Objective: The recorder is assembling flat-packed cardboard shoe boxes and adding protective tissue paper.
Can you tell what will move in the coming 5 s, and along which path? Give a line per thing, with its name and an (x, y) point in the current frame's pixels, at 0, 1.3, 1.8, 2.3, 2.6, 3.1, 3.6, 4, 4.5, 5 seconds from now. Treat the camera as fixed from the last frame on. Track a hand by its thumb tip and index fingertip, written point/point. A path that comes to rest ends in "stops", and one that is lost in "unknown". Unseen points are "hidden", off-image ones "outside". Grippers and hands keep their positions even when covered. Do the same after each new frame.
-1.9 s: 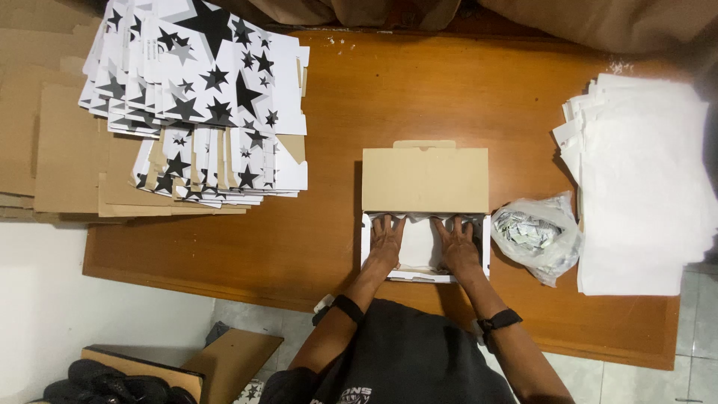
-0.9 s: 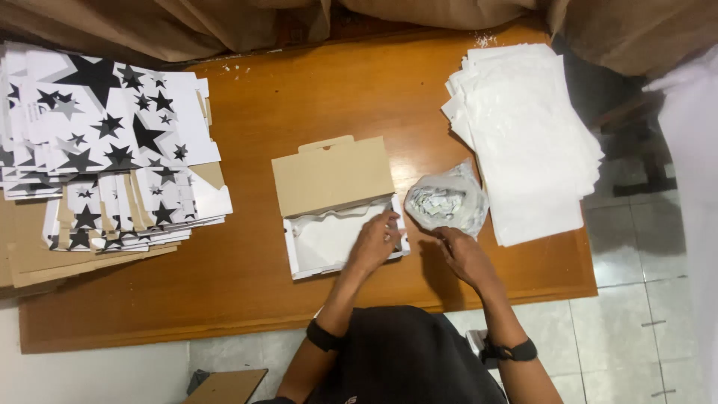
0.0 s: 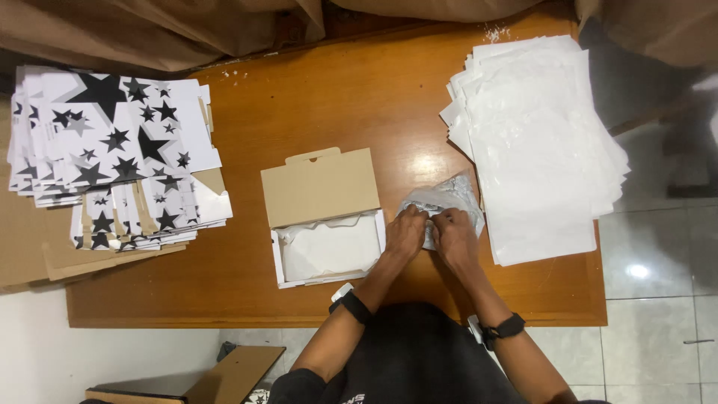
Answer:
star-patterned shoe box: (325, 228) (314, 238) (320, 236) (315, 259) (308, 263) (314, 267) (319, 261) stops
left hand: (421, 223)/(425, 219) (239, 239)/(229, 230) (228, 221)/(246, 215) (212, 262)/(228, 253) (242, 296)/(233, 273) (255, 311)/(236, 291) (287, 309)/(290, 297) stops
right hand: (435, 227)/(433, 220) (329, 244)/(337, 229) (331, 208)/(354, 195) (353, 255)/(358, 242) (340, 288)/(350, 276) (305, 323)/(322, 289) (316, 312)/(323, 289) (311, 322)/(320, 296) (310, 313)/(318, 290) (311, 314)/(322, 295)

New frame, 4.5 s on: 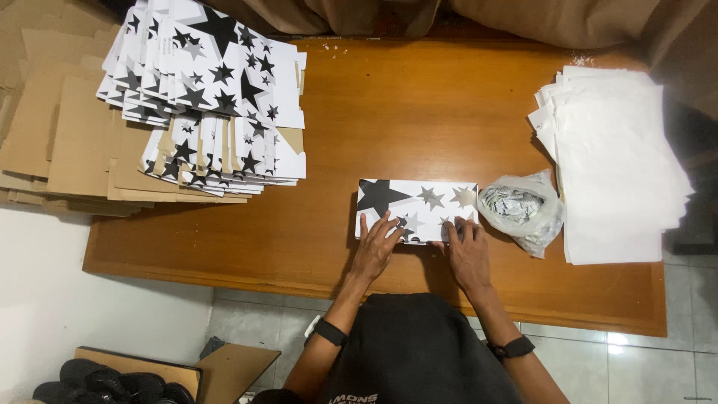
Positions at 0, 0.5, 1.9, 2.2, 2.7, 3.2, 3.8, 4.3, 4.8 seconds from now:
star-patterned shoe box: (416, 211) (417, 213) (418, 213) (418, 212) (412, 208) (379, 245) (238, 391) hidden hidden
left hand: (395, 240)/(402, 231) (400, 243)/(401, 232) (406, 246)/(404, 237) (410, 245)/(404, 237) (436, 265)/(419, 245) (398, 283)/(362, 277) outside unknown
right hand: (433, 242)/(447, 219) (432, 244)/(448, 226) (424, 246)/(422, 235) (424, 247)/(423, 230) (454, 200)/(474, 169) (436, 265)/(422, 231) (358, 352)/(335, 335) outside unknown

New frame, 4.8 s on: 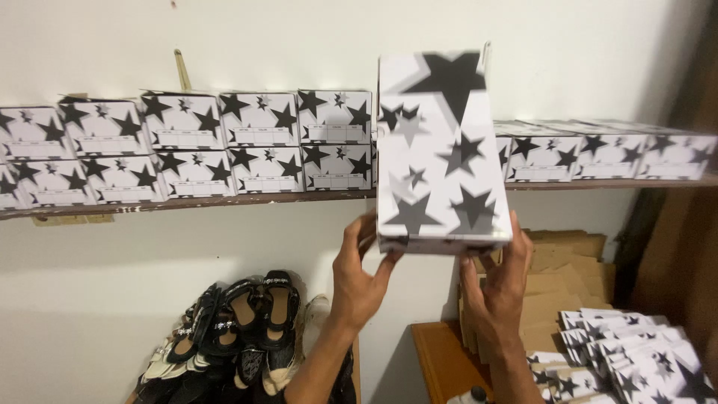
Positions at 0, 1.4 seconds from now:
star-patterned shoe box: (440, 155) (378, 70)
left hand: (402, 253)/(378, 214) (369, 105)/(353, 76)
right hand: (464, 260)/(505, 217) (393, 95)/(413, 56)

